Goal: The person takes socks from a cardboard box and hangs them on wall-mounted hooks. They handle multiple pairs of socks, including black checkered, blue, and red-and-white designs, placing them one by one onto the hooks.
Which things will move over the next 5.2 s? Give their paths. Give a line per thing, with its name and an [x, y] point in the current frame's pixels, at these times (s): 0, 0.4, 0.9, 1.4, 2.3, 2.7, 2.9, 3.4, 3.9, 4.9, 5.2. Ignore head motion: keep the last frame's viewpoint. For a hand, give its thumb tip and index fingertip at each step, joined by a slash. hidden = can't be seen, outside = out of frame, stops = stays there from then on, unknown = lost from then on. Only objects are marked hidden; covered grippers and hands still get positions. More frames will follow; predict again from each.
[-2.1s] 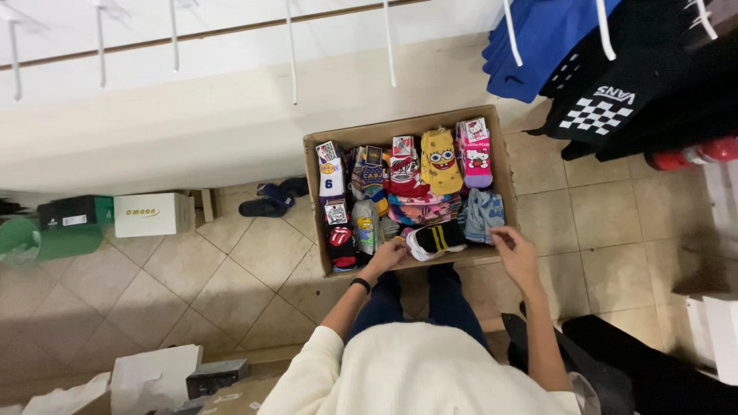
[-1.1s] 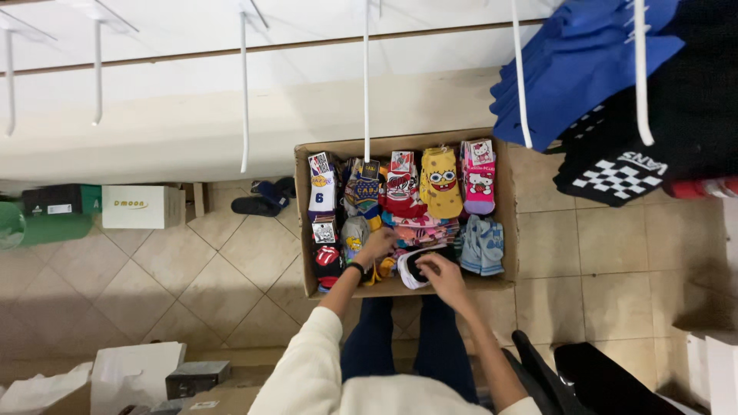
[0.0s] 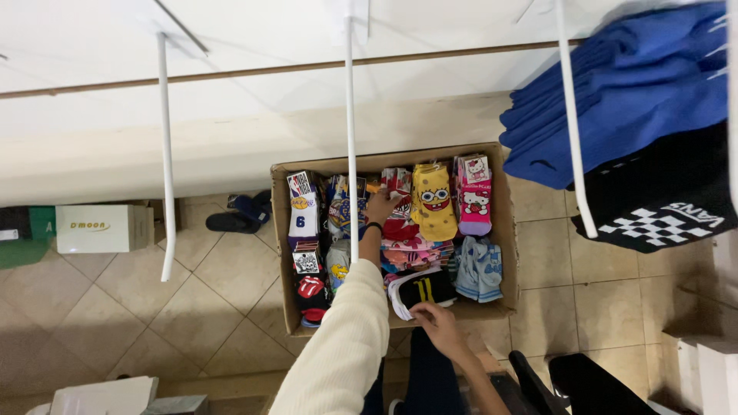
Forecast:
red River Plate socks with card label: [398, 201] [413, 214] [438, 297] [538, 298] [536, 197] [547, 115] [538, 109] [515, 94] stops
white and grey River Plate socks: hidden [397, 198] [397, 198] [397, 198] [397, 198] [397, 198] [397, 198] [397, 198] [397, 198] [404, 209] [435, 250]
left hand: [403, 195]/[390, 187] [413, 224]/[409, 217] [438, 328]/[428, 285] [555, 343]/[541, 306] [549, 221]/[528, 175] [523, 122]/[569, 76] [514, 101]/[568, 58] [388, 202]/[392, 193] [388, 221]/[388, 212] [409, 224]/[403, 220] [423, 294]/[418, 286]
right hand: [415, 312]/[410, 311] [433, 298]/[429, 290] [436, 303]/[434, 285] [580, 318]/[603, 292] [615, 182]/[639, 157] [641, 80]/[655, 62] [647, 85]/[665, 52] [507, 282]/[509, 264] [433, 344]/[423, 340] [456, 305]/[452, 294] [466, 265]/[481, 229]

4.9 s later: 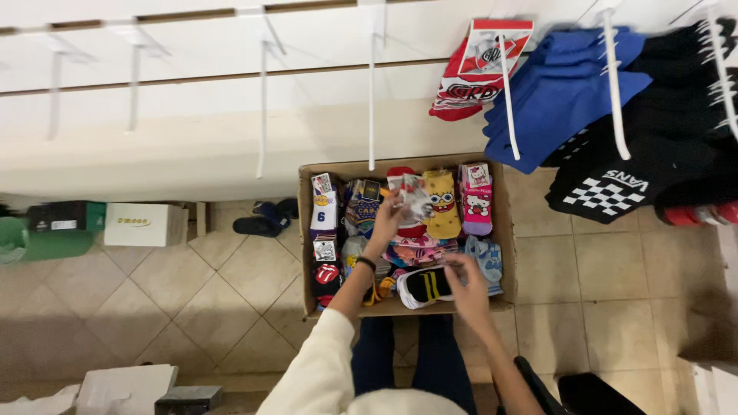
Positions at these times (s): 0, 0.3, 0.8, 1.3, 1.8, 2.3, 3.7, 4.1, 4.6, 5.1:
white and grey River Plate socks: [409, 203] [432, 236] [456, 242] [498, 183] [482, 136] [480, 98] [475, 86] stops
white and grey River Plate socks: hidden [397, 259] [397, 259] [397, 259] [397, 259] [397, 259] [407, 198] [416, 198] [440, 268] [499, 212]
left hand: [411, 206]/[407, 203] [418, 250]/[414, 244] [449, 247]/[438, 218] [498, 177]/[489, 153] [486, 104]/[474, 77] [474, 68]/[459, 43] [412, 203]/[406, 206] [413, 217]/[410, 203] [446, 274]/[435, 261] [498, 177]/[493, 149]
right hand: [446, 265]/[444, 256] [450, 218]/[464, 194] [459, 243]/[463, 233] [530, 162]/[537, 150] [521, 95]/[527, 88] [517, 61]/[518, 53] [428, 292]/[422, 290] [434, 262]/[434, 254] [453, 242]/[464, 218] [525, 161]/[534, 137]

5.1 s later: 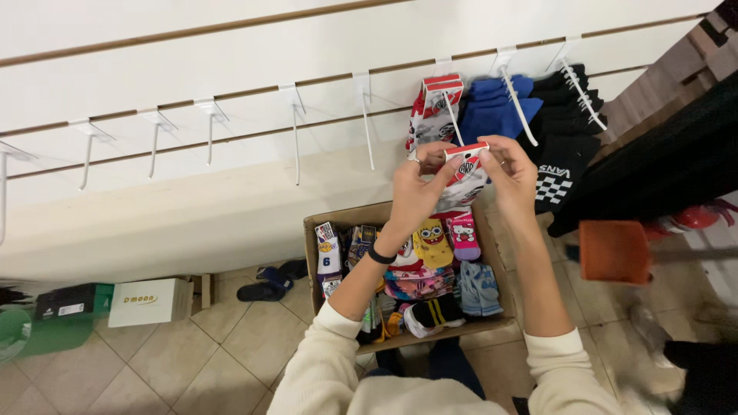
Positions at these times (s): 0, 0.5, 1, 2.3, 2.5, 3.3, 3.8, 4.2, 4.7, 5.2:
white and grey River Plate socks: [464, 176] [455, 145] [450, 125] [440, 123] [440, 123] [440, 123] [440, 123] [440, 123] [440, 123] hidden
red and white CARP crest socks: [401, 240] [401, 240] [401, 240] [401, 240] [402, 235] [441, 259] [469, 206] [469, 177] [460, 170] [451, 125]
left hand: [461, 161]/[454, 145] [445, 147]/[454, 122] [441, 137]/[446, 108] [409, 245]/[404, 250] [412, 240]/[408, 247] [433, 286]/[427, 278] [459, 207]/[454, 175] [457, 172]/[454, 144] [450, 154]/[447, 128] [442, 130]/[437, 99]
right hand: [476, 151]/[479, 136] [466, 127]/[472, 111] [461, 109]/[466, 88] [431, 304]/[425, 301] [436, 302]/[430, 300] [443, 233]/[446, 216] [469, 193]/[471, 170] [469, 164]/[476, 143] [463, 141]/[468, 123] [463, 107]/[459, 94]

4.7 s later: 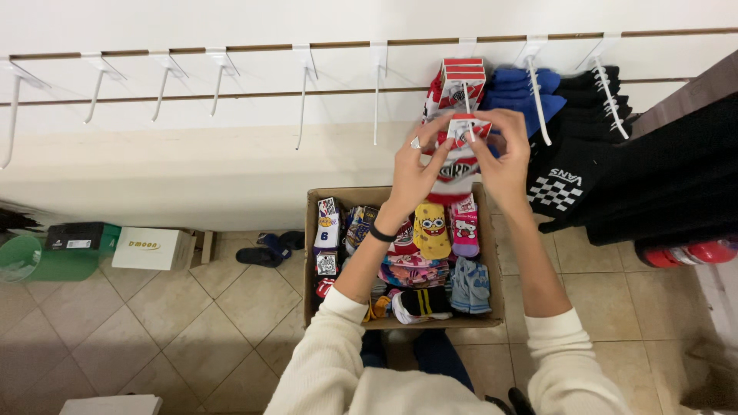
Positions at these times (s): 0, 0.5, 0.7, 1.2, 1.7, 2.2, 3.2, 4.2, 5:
red and white CARP crest socks: [459, 159] [459, 112] [457, 115] [454, 116] [454, 116] [454, 116] [454, 116] [454, 116] hidden
red River Plate socks with card label: [404, 240] [404, 240] [404, 240] [404, 240] [404, 240] [399, 228] [456, 196] [467, 154] [460, 121]
left hand: [451, 141]/[452, 112] [449, 117]/[447, 81] [447, 125]/[438, 91] [390, 227]/[392, 228] [395, 228]/[398, 235] [408, 228]/[403, 233] [450, 212]/[443, 183] [455, 147]/[456, 138] [417, 156]/[413, 154]
right hand: [467, 130]/[475, 111] [473, 94]/[470, 78] [467, 107]/[472, 83] [434, 255]/[435, 240] [407, 303]/[403, 297] [422, 287]/[418, 280] [464, 191]/[479, 168] [479, 130]/[491, 112] [468, 143]/[488, 119]

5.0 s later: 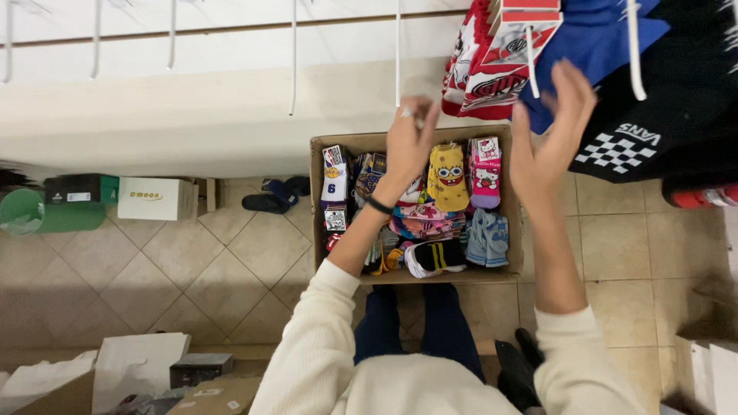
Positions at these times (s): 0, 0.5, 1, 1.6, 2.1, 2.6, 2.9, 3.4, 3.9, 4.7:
white and red River Plate socks: hidden [409, 179] [411, 173] [419, 177] [416, 236] [486, 162] [517, 130] [515, 86] [509, 77] [514, 70]
left hand: [439, 109]/[434, 106] [400, 198]/[402, 197] [413, 191]/[406, 191] [423, 192]/[419, 184] [395, 254]/[398, 246] [479, 178]/[480, 134] [511, 137]/[512, 93] [494, 95]/[499, 53] [474, 91]/[474, 55] [387, 229]/[387, 221]
right hand: [517, 103]/[553, 69] [450, 246]/[449, 235] [451, 252]/[447, 243] [461, 206]/[464, 199] [440, 202]/[443, 188] [507, 152]/[523, 131] [545, 101]/[558, 86] [547, 52]/[558, 40] [537, 50]/[553, 25] [421, 278]/[416, 271]

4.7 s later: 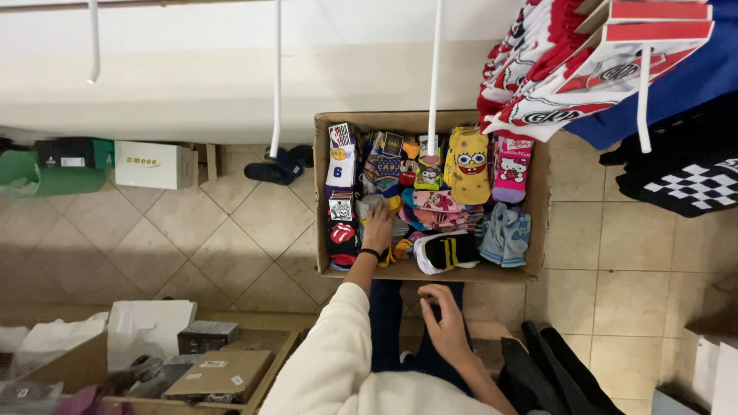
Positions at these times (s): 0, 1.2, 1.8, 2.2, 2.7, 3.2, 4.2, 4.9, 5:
blue and yellow Boca Juniors socks: [384, 163] [387, 158] [439, 258] [411, 254] [414, 183] [420, 51] [425, 22] stops
navy and yellow Boca Juniors socks: hidden hidden [378, 170] [378, 170] [378, 170] [378, 170] [378, 170] [386, 164] [393, 165]
left hand: [392, 223]/[392, 212] [401, 176]/[395, 164] [433, 274]/[427, 246] [402, 261]/[390, 234] [388, 176]/[379, 147] [391, 40]/outside [384, 173]/[384, 176] [397, 173]/[395, 166] [399, 174]/[397, 165]
right hand: [425, 300]/[420, 291] [438, 282]/[433, 276] [445, 252]/[451, 235] [440, 226]/[437, 211] [443, 145]/[448, 133] [453, 7]/outside [395, 260]/[393, 252] [409, 267]/[404, 265] [412, 263]/[406, 263]

